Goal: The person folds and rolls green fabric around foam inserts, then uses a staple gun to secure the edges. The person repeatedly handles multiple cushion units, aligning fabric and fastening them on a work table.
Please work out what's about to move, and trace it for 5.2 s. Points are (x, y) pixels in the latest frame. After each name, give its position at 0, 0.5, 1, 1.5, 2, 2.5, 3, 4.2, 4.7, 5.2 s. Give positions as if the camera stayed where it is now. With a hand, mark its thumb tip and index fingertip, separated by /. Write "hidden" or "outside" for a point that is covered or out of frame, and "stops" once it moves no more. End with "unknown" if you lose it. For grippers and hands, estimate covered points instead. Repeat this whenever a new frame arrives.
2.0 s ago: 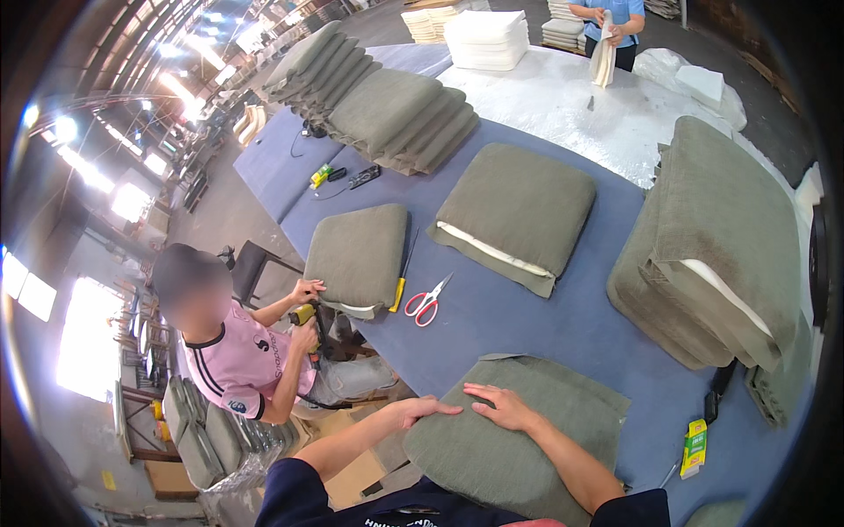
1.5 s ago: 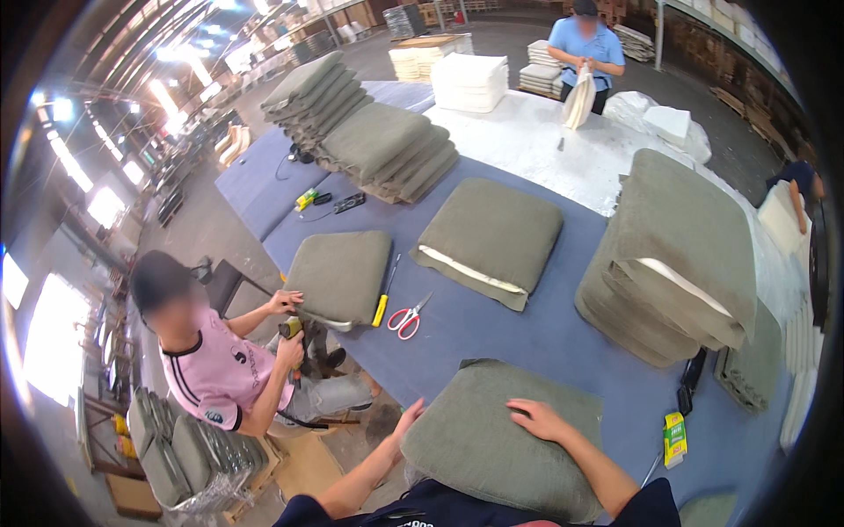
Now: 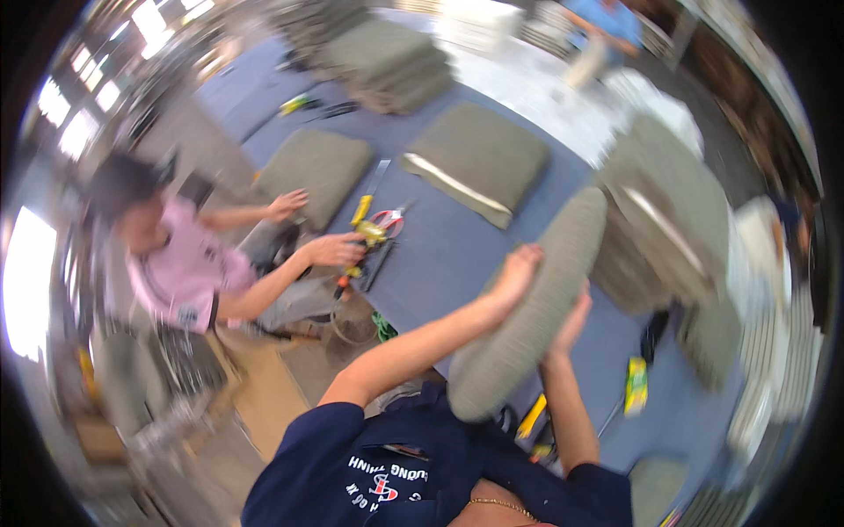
green fabric-covered seat cushion: (530, 306) (505, 281) (512, 262) (499, 267) (502, 268) (502, 275) (516, 289) (501, 287) (505, 278) (503, 265)
left hand: (536, 253)/(543, 248) (560, 186)/(563, 204) (530, 196)/(539, 171) (533, 209)/(540, 171) (566, 202)/(542, 202) (551, 220)/(553, 186) (568, 204)/(559, 192) (531, 253)/(529, 197) (497, 248)/(495, 253) (479, 268)/(482, 218)
right hand: (583, 288)/(566, 265) (587, 204)/(587, 189) (525, 218)/(546, 197) (525, 259)/(546, 245) (570, 186)/(565, 175) (575, 184)/(554, 187) (588, 251)/(593, 234) (511, 323)/(529, 309) (494, 293)/(508, 257) (448, 325)/(471, 293)

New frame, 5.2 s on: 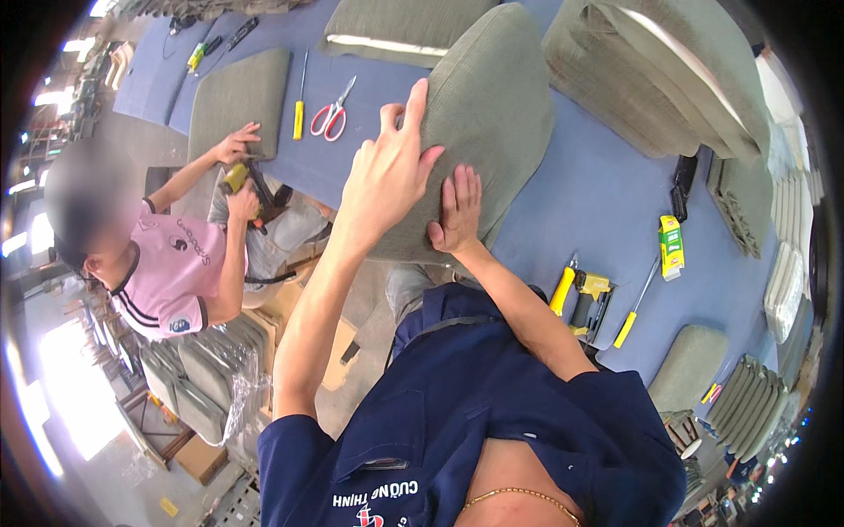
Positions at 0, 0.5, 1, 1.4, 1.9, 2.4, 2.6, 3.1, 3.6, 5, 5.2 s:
green fabric-covered seat cushion: (472, 132) (494, 169) (481, 147) (466, 140) (486, 146) (523, 171) (486, 149) (510, 184) (462, 178) (505, 251) (510, 250)
left hand: (436, 147)/(415, 80) (514, 131)/(508, 114) (399, 73)/(402, 68) (405, 99)/(397, 48) (471, 113)/(444, 50) (432, 211)/(409, 148) (438, 223)/(391, 153) (465, 288)/(429, 213) (511, 306)/(460, 236) (559, 261)/(517, 194) (576, 324)/(520, 239)
right hand: (427, 222)/(443, 175) (522, 180)/(534, 162) (423, 113)/(420, 72) (416, 124)/(432, 74) (490, 181)/(517, 157) (419, 172)/(428, 111) (436, 189)/(444, 142) (562, 159)/(571, 133) (490, 163)/(517, 101) (617, 315)/(664, 243) (622, 320)/(654, 279)

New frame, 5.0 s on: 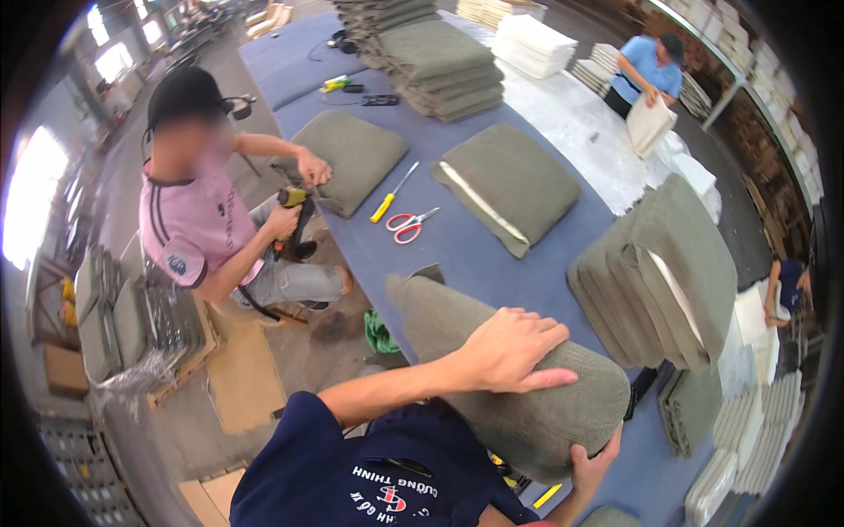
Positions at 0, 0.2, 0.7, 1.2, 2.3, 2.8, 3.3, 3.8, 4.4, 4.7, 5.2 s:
green fabric-covered seat cushion: (514, 382) (508, 387) (503, 388) (473, 393) (483, 397) (473, 399) (473, 405) (482, 427) (478, 419) (479, 415) (537, 330)
left hand: (565, 385)/(553, 344) (562, 426)/(547, 368) (434, 347)/(456, 345) (419, 395)/(437, 425) (442, 360)/(433, 378) (448, 355)/(439, 363) (443, 357)/(435, 361) (446, 350)/(440, 357) (430, 351)/(417, 351) (428, 349)/(412, 351) (446, 335)/(435, 331)
right hand: (569, 451)/(614, 414) (562, 468)/(594, 448) (535, 446)/(573, 410) (494, 464)/(465, 396) (485, 450)/(448, 381) (482, 446)/(446, 384) (481, 450)/(445, 388) (584, 418)/(583, 393) (591, 479)/(594, 458) (585, 451)/(587, 432) (605, 393)/(596, 379)

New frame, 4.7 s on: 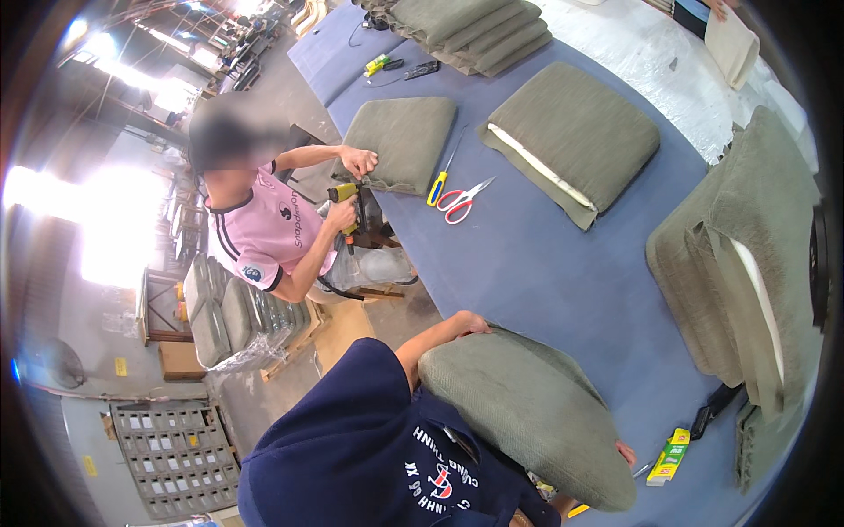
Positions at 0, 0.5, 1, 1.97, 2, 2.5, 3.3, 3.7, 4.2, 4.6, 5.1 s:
green fabric-covered seat cushion: (527, 411) (594, 323) (536, 312) (490, 404) (492, 400) (585, 395) (607, 351) (582, 337) (562, 349) stops
left hand: (492, 332)/(480, 332) (489, 327)/(486, 318) (504, 319)/(514, 294) (373, 447)/(406, 414) (373, 446)/(406, 412) (513, 395)/(550, 362) (640, 344)/(703, 304) (475, 333)/(490, 286) (504, 266)/(487, 235) (506, 338)/(513, 313) (574, 295)/(582, 268)
right hand: (625, 475)/(635, 451) (667, 408)/(664, 386) (531, 363)/(599, 306) (615, 340)/(615, 318) (625, 342)/(624, 320) (703, 357)/(702, 349) (696, 299)/(696, 289) (684, 328)/(681, 313) (632, 388)/(632, 387) (564, 383)/(594, 380) (619, 332)/(633, 320)

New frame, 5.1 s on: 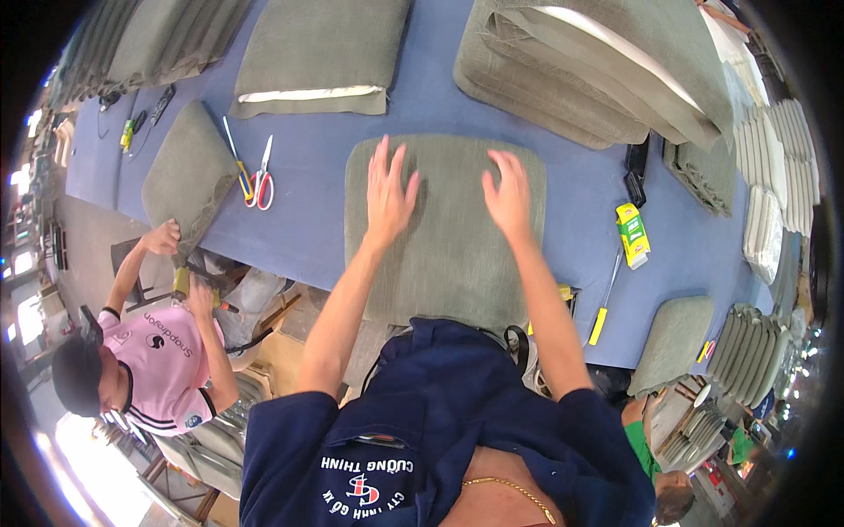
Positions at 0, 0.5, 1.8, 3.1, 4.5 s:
green fabric-covered seat cushion: (446, 231) (442, 226) (429, 234) (437, 217) (395, 278)
left hand: (417, 176)/(403, 147) (446, 135)/(443, 111) (443, 280)/(436, 244) (351, 226)/(338, 221) (464, 213)/(457, 157)
right hand: (488, 174)/(493, 154) (453, 126)/(454, 113) (433, 168)/(430, 135) (581, 179)/(570, 178) (496, 170)/(482, 144)

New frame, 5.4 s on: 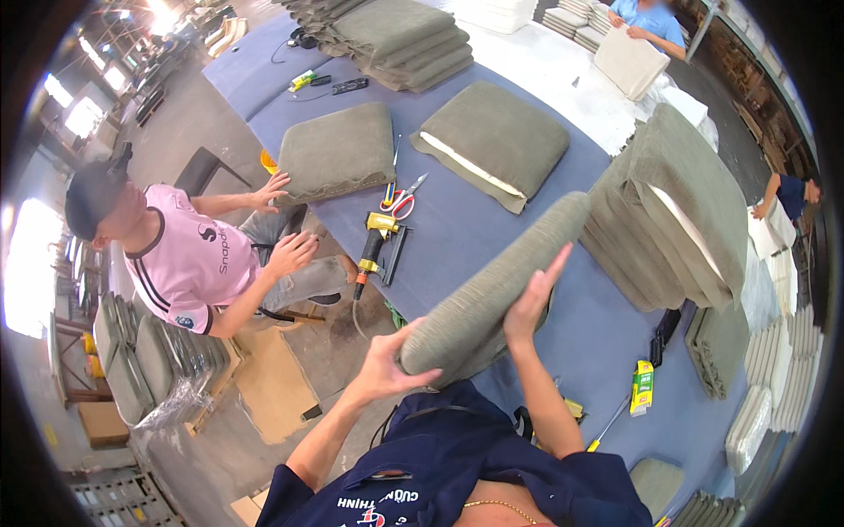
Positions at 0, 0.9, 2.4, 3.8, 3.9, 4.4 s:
green fabric-covered seat cushion: (491, 292) (520, 260) (588, 286) (581, 281) (580, 279) (587, 276)
left hand: (436, 376)/(429, 322) (530, 366)/(499, 318) (525, 272)/(517, 223) (513, 254)/(499, 220) (512, 253)/(498, 219) (514, 243)/(502, 211)
right hand: (538, 271)/(568, 246) (523, 301)/(535, 237) (540, 250)/(551, 225) (522, 247)/(544, 219) (520, 246)/(545, 219) (526, 255)/(541, 208)

